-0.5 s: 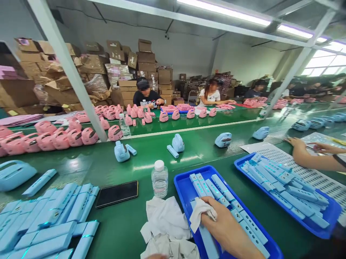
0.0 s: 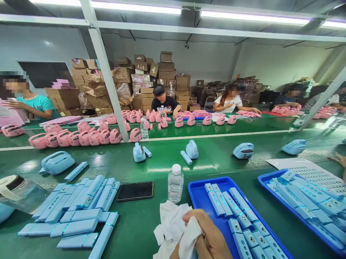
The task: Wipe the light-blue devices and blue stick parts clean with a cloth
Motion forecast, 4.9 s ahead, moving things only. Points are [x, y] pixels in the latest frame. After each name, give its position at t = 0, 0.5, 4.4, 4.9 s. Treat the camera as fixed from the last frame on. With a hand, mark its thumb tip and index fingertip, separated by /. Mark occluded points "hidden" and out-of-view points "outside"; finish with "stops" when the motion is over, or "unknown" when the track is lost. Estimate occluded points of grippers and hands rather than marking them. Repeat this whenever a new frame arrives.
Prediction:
white wiping cloth: [190, 236] [198, 227] [239, 151] [215, 224]
light-blue stick part: [196, 242] [175, 231] [210, 150] [210, 150]
right hand: [191, 223]/[186, 224] [198, 211]/[187, 204] [237, 150]/[238, 147] [219, 222]/[198, 205]

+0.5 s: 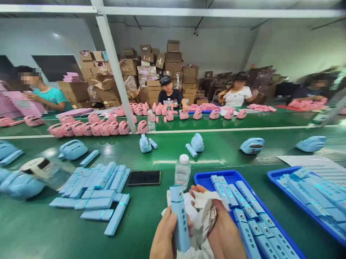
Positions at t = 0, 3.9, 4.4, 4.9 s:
white wiping cloth: [204, 213] [248, 146] [224, 209] [207, 243]
light-blue stick part: [180, 218] [217, 144] stops
light-blue device with handle: [252, 145] [246, 145] [211, 223] [179, 232]
right hand: [206, 198]/[194, 192] [247, 144]/[248, 141] [228, 208]/[207, 191] [195, 232]/[190, 189]

